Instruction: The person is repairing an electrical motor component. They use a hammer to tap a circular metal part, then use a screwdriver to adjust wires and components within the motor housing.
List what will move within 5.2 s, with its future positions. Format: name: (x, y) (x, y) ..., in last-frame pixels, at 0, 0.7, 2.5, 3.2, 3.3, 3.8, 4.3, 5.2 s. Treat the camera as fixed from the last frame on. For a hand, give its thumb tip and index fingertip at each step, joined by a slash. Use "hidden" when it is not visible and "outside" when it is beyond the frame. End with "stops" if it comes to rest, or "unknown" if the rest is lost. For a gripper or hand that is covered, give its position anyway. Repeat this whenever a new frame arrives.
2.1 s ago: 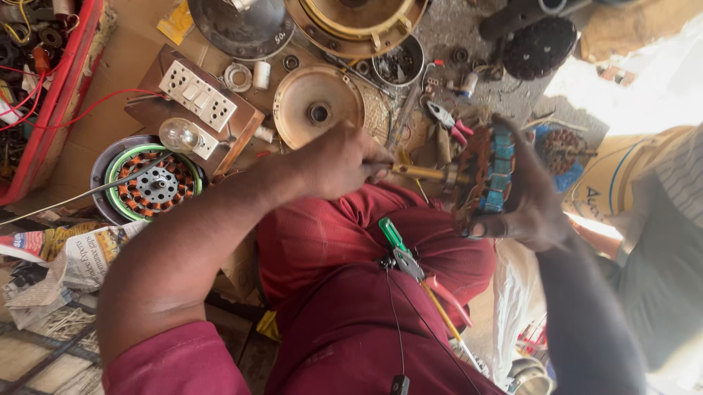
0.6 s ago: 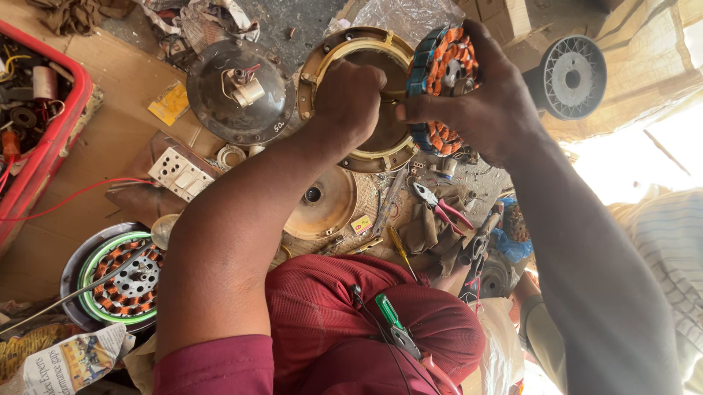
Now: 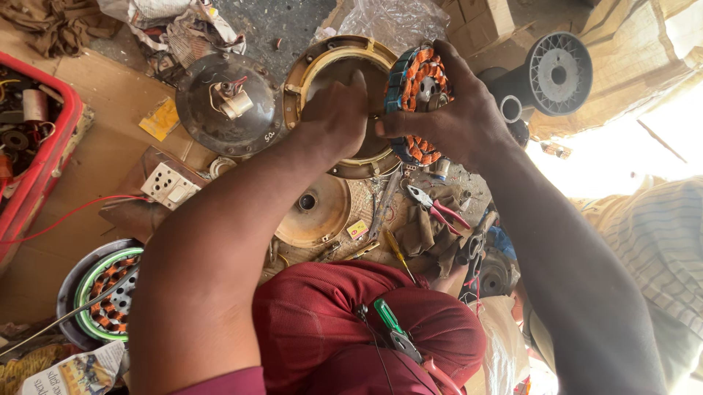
copper-wound stator with shaft and blue edge: (417, 104) (348, 118) (419, 152) stops
short metal punch rod: (327, 252) (327, 252) hidden hidden hidden (325, 260) (331, 332) (330, 333)
black-handled scissors: (476, 244) (476, 244) (476, 244) (476, 244) (476, 244) (476, 244) (492, 264) (446, 275)
left hand: (352, 111)/(350, 90) (302, 304)/(300, 294) (318, 285)/(318, 290) (319, 281)/(315, 284) (326, 282)/(319, 280) (278, 247)/(284, 231) (309, 325)/(303, 307) (305, 330)/(305, 315)
right hand: (385, 133)/(445, 41) (339, 167)/(367, 58) (399, 239)/(400, 230) (442, 235)/(442, 230) (459, 251)/(459, 238) (515, 328)/(517, 326) (473, 277)/(492, 265) (485, 256)/(506, 262)

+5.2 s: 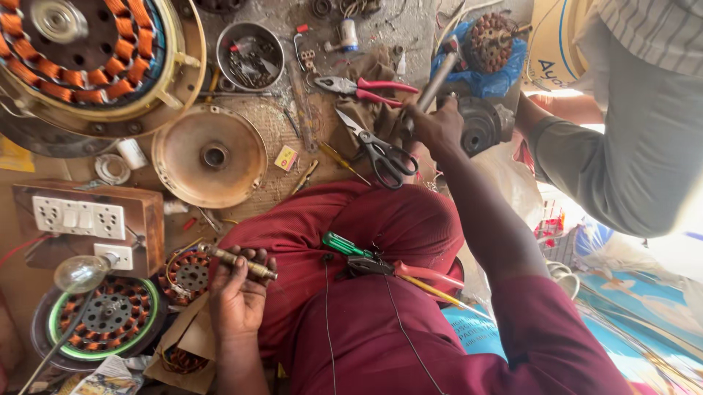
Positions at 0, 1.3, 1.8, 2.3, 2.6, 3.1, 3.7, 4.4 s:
hammer with dark handle: (435, 86) (496, 162) (488, 106) (307, 66) outside outside (236, 98) hidden
short metal punch rod: (239, 261) hidden hidden hidden outside outside outside outside
right hand: (410, 108)/(440, 104) (481, 209)/(481, 182) (471, 165)/(476, 102) (256, 73)/outside (108, 42)/outside (196, 52)/outside (121, 54)/outside outside

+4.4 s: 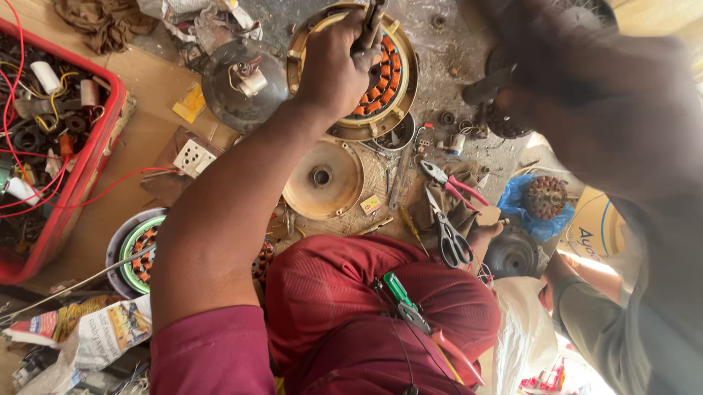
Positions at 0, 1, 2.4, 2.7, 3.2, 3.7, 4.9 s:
round tan motor cover: (321, 178) (321, 178) (321, 178) (321, 178) (321, 178) (321, 178) (473, 249)
hammer with dark handle: hidden (585, 166) (523, 182) (510, 242) (504, 241) (486, 227) (486, 227)
short metal punch rod: (371, 26) (372, 30) (366, 27) (334, 212) hidden hidden hidden
left hand: (375, 45)/(377, 37) (377, 51)/(374, 42) (376, 48)/(374, 43) (337, 219)/(334, 218) (313, 215)/(300, 228) (293, 221)/(281, 218) (302, 103)/(310, 95)
right hand: (529, 84)/(531, 79) (513, 103)/(520, 46) (503, 200)/(530, 146) (500, 216)/(493, 211) (501, 236)/(494, 232) (412, 239)/(405, 230) (545, 284)/(548, 263)

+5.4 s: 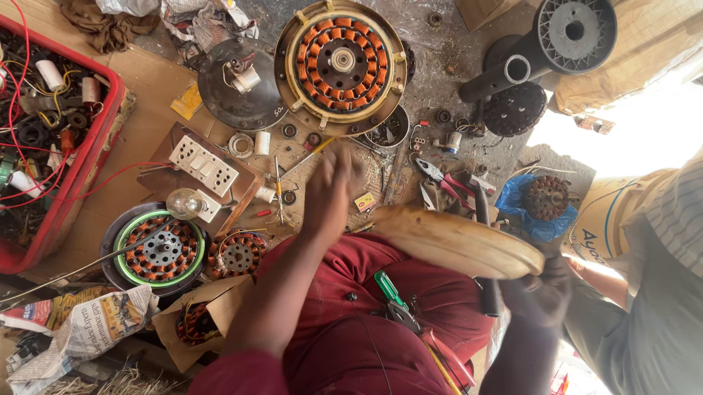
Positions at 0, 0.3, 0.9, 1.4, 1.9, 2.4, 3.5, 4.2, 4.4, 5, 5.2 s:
round tan motor cover: (459, 241) (393, 234) (344, 71) (342, 60) (340, 64) (339, 63) (336, 53) (345, 58) (343, 47) (342, 61) (329, 54)
hammer with dark handle: (483, 225) (483, 225) (483, 225) (483, 225) (483, 225) (483, 225) (500, 209) (374, 118) (439, 139) (477, 213) (477, 232)
left hand: (342, 158)/(354, 172) (342, 253)/(346, 228) (294, 81)/(287, 79) (296, 50)/(288, 61) (295, 53)/(285, 68) (294, 54)/(277, 66) (308, 79)/(308, 91) (318, 76)/(313, 91) (319, 71)/(313, 79) (324, 67)/(314, 55) (314, 76)/(302, 45)
right hand: (526, 281)/(530, 251) (459, 258)/(456, 236) (416, 85)/(408, 79) (406, 64)/(401, 66) (403, 67)/(400, 74) (403, 71)/(402, 78) (491, 196)/(491, 202) (364, 122)/(372, 102) (435, 135)/(445, 104) (468, 229)/(480, 217) (464, 216)/(468, 211)

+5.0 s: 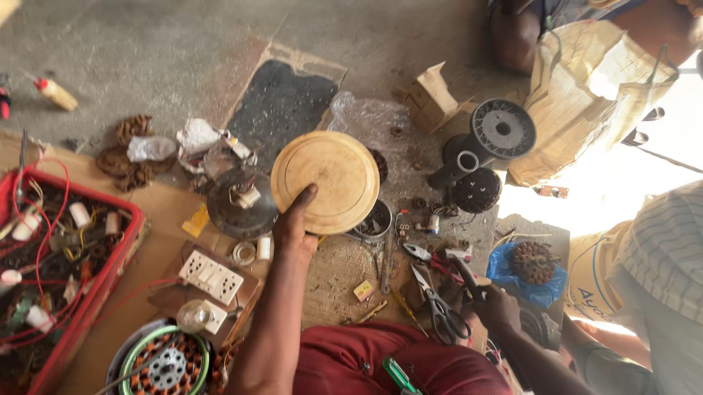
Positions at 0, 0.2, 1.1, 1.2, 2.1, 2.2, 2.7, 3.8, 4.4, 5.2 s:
gold motor housing with flanged rim: hidden hidden (372, 326) (373, 345) (429, 369) (432, 372) (432, 378) outside outside outside
hammer with dark handle: (472, 287) (475, 306) (468, 319) stops
left hand: (311, 191)/(303, 183) (304, 201)/(293, 179) (335, 326)/(337, 293) (344, 348)/(348, 319) (425, 374)/(418, 360) (430, 379)/(422, 364) (426, 389)/(420, 362) outside outside outside
right hand: (469, 305)/(478, 291) (460, 293)/(463, 287) (435, 320)/(406, 285) (421, 337)/(398, 303) (439, 387)/(448, 370) (430, 391)/(462, 366) outside/(497, 368) outside outside (419, 324)/(417, 289)

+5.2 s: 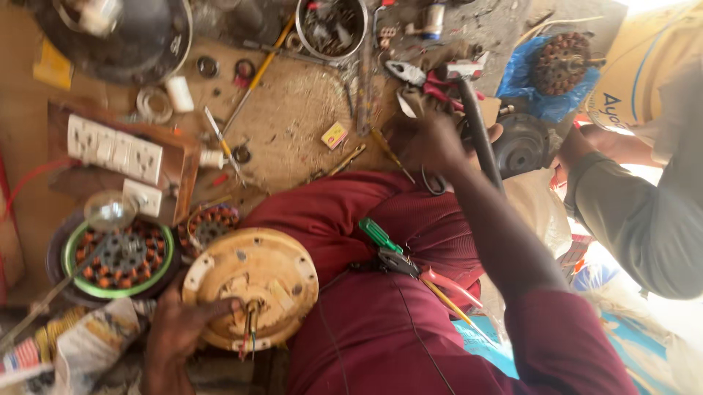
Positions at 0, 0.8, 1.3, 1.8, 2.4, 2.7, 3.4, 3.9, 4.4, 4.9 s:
gold motor housing with flanged rim: (250, 290) (244, 281) (242, 280) (239, 289) (230, 297) (233, 288) (245, 298) (247, 298) (248, 297) (253, 297)
left hand: (236, 303)/(219, 270) (227, 300)/(214, 259) (227, 296)/(212, 260) (224, 310)/(199, 275) (222, 305)/(186, 261) (234, 302)/(189, 264) (258, 302)/(185, 259) (258, 300)/(184, 263) (260, 299)/(186, 264) (268, 299)/(192, 262)
right hand: (403, 152)/(402, 106) (433, 53)/(438, 44) (315, 31)/(307, 14) (343, 38)/(339, 20) (312, 54)/(305, 47) (265, 217)/(253, 207) (275, 242)/(262, 234) (266, 238)/(283, 233) (271, 240)/(276, 227) (280, 232)/(288, 232)

